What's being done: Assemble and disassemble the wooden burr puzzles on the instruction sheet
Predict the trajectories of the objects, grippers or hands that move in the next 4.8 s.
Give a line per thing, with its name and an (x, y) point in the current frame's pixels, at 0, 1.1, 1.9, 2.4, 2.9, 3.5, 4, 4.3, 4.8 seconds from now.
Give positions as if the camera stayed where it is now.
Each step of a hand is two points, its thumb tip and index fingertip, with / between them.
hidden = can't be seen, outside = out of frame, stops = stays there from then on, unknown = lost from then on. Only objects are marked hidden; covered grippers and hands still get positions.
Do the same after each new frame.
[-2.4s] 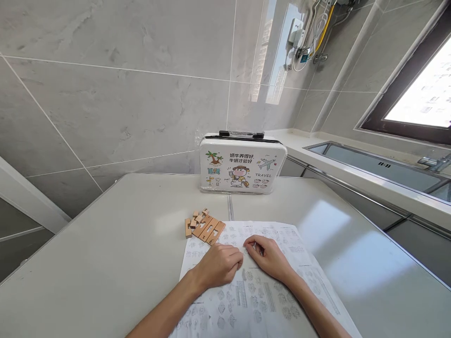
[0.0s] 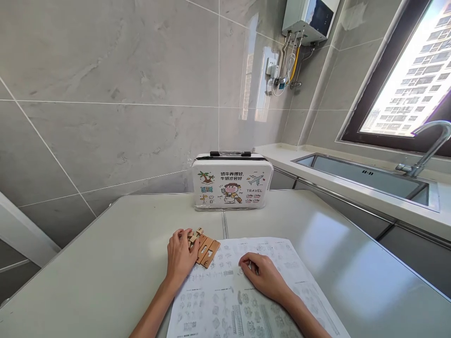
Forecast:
notched light wooden block: hidden hidden (247, 260) (247, 275) (246, 280) (254, 296) (257, 288) (254, 294) (250, 299)
notched light wooden block: hidden hidden (233, 264) (231, 271) (228, 280) (227, 273) (247, 277) (252, 288) (256, 299)
left hand: (195, 239)/(192, 232) (186, 235)/(188, 233) (237, 267)/(242, 263) (242, 279)/(248, 269) (236, 296)/(236, 263) (228, 272)/(230, 253) (254, 303)/(257, 284) (260, 316)/(258, 274) (262, 332)/(264, 286)
right hand: (244, 264)/(241, 270) (244, 264)/(242, 270) (249, 253)/(248, 259) (246, 257)/(246, 263) (248, 284)/(250, 282) (258, 303)/(255, 300) (262, 298)/(259, 291) (264, 294)/(263, 296) (261, 293)/(265, 308)

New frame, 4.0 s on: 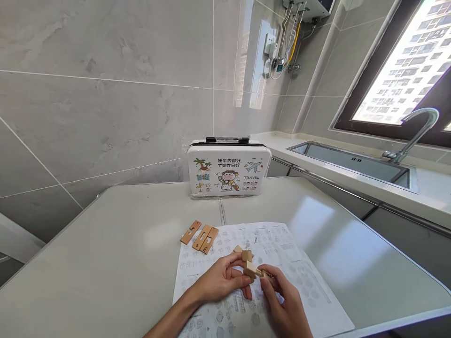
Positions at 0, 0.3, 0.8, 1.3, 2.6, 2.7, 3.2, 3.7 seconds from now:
notched light wooden block: (256, 270) (254, 275) (250, 281) (251, 282) (231, 243) (229, 241) (238, 251) (234, 246)
notched light wooden block: (247, 261) (251, 271) (255, 280) (257, 291) (234, 249) (232, 246) (238, 256) (237, 252)
notched light wooden block: (237, 252) (237, 252) (237, 252) (237, 252) (237, 252) (237, 252) (237, 252) (253, 272)
left hand: (256, 284)/(257, 266) (261, 296)/(256, 257) (263, 309)/(263, 268) (263, 286)/(263, 272) (244, 261)/(235, 239) (241, 254)/(232, 238) (246, 264)/(244, 251) (246, 263)/(239, 242)
right hand: (262, 279)/(258, 272) (264, 275)/(263, 277) (261, 275)/(264, 288) (262, 274)/(263, 284) (262, 274)/(257, 273) (260, 276)/(256, 276) (255, 278)/(256, 267) (258, 274)/(258, 268)

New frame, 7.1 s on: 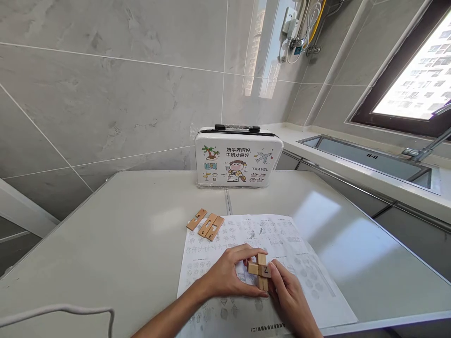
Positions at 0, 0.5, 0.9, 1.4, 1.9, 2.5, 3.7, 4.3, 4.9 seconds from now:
notched light wooden block: (260, 269) (266, 263) (289, 230) (290, 224) stops
notched light wooden block: (263, 273) (268, 266) (290, 232) (290, 225) stops
notched light wooden block: (265, 271) (270, 264) (291, 229) (290, 223) stops
flat slotted wooden piece: (197, 220) (197, 220) (197, 220) (197, 220) (200, 218) (227, 229) (217, 232) stops
flat slotted wooden piece: (207, 224) (207, 224) (207, 224) (209, 222) (210, 220) (230, 238) (229, 244) (220, 217) (227, 219)
flat slotted wooden piece: (215, 228) (215, 228) (216, 227) (216, 225) (217, 223) (234, 247) (246, 240) (242, 221) (237, 224)
left hand: (269, 302)/(270, 255) (259, 285)/(260, 241) (234, 243)/(231, 225) (232, 241)/(227, 224) (222, 232)/(214, 218) (222, 230)/(224, 222) (237, 243)/(229, 245) (220, 220)/(223, 228) (230, 227)/(232, 212)
right hand: (269, 264)/(272, 286) (277, 257)/(277, 285) (296, 231)/(297, 251) (294, 224)/(298, 238) (295, 237)/(301, 252) (249, 257)/(246, 250) (252, 243)/(259, 247) (246, 221)/(249, 229) (243, 224)/(247, 230)

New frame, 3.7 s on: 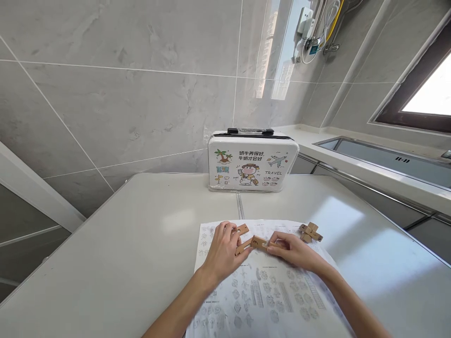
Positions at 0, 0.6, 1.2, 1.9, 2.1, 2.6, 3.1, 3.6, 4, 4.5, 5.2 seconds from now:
flat slotted wooden piece: (243, 247) (234, 220) (242, 222) (241, 224) (242, 223) (243, 223) (247, 225) (248, 226) (253, 228) stops
flat slotted wooden piece: (261, 244) (257, 225) (251, 227) (249, 229) (249, 229) (247, 230) (250, 233) (250, 233) (247, 230) (246, 229) (249, 227)
left hand: (250, 247)/(242, 249) (233, 223)/(236, 230) (244, 230)/(246, 215) (242, 232)/(244, 212) (241, 234)/(243, 213) (243, 237)/(243, 213) (247, 242)/(249, 217) (246, 241)/(249, 217) (250, 245)/(254, 220) (250, 243)/(255, 220) (246, 240)/(255, 227)
right hand: (266, 248)/(273, 252) (261, 225)/(263, 233) (257, 228)/(260, 234) (255, 230)/(259, 238) (255, 229)/(258, 237) (254, 232)/(255, 238) (253, 235)/(253, 239) (253, 235)/(253, 241) (253, 234)/(251, 240) (252, 235)/(250, 241) (252, 234)/(247, 234)

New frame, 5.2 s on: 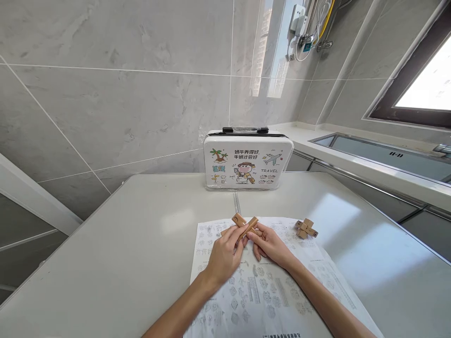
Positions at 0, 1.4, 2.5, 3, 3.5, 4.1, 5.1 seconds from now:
flat slotted wooden piece: (225, 232) (225, 232) (231, 222) (225, 214) (230, 231) (237, 246) (240, 246)
flat slotted wooden piece: (248, 227) (248, 227) (252, 222) (248, 225) (244, 243) (253, 261) (246, 252)
flat slotted wooden piece: (245, 225) (246, 224) (250, 219) (245, 222) (239, 243) (238, 260) (237, 250)
left hand: (242, 239)/(251, 226) (244, 239)/(244, 224) (228, 224)/(228, 226) (214, 210)/(217, 216) (224, 214)/(226, 226) (235, 223)/(236, 237) (237, 222)/(241, 229)
right hand: (248, 233)/(244, 233) (249, 231)/(245, 234) (252, 224)/(248, 231) (250, 227)/(246, 235) (247, 240)/(250, 249) (244, 256)/(251, 254) (247, 244)/(252, 246)

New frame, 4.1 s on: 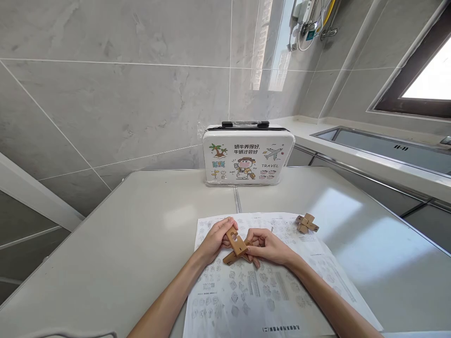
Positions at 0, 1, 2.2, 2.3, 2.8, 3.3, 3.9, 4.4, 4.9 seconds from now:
flat slotted wooden piece: (236, 241) (240, 241) (246, 224) (246, 224) (245, 224) stops
flat slotted wooden piece: (252, 255) (246, 247) (248, 226) (247, 226) (244, 224) stops
flat slotted wooden piece: (237, 254) (237, 245) (242, 225) (242, 225) (240, 227) (239, 227) (240, 226) (240, 224) (243, 221)
left hand: (235, 218)/(235, 232) (236, 218)/(240, 224) (246, 227)/(248, 228) (245, 227)/(246, 227) (249, 233)/(237, 213) (247, 235)/(238, 216) (248, 235)/(235, 214) (243, 230)/(233, 214) (240, 220)/(235, 212)
right hand: (244, 250)/(251, 248) (246, 239)/(252, 241) (254, 225)/(260, 229) (255, 225)/(260, 228) (252, 227)/(257, 231) (252, 227)/(258, 231) (254, 223)/(259, 229) (253, 224)/(259, 229) (252, 229)/(256, 235)

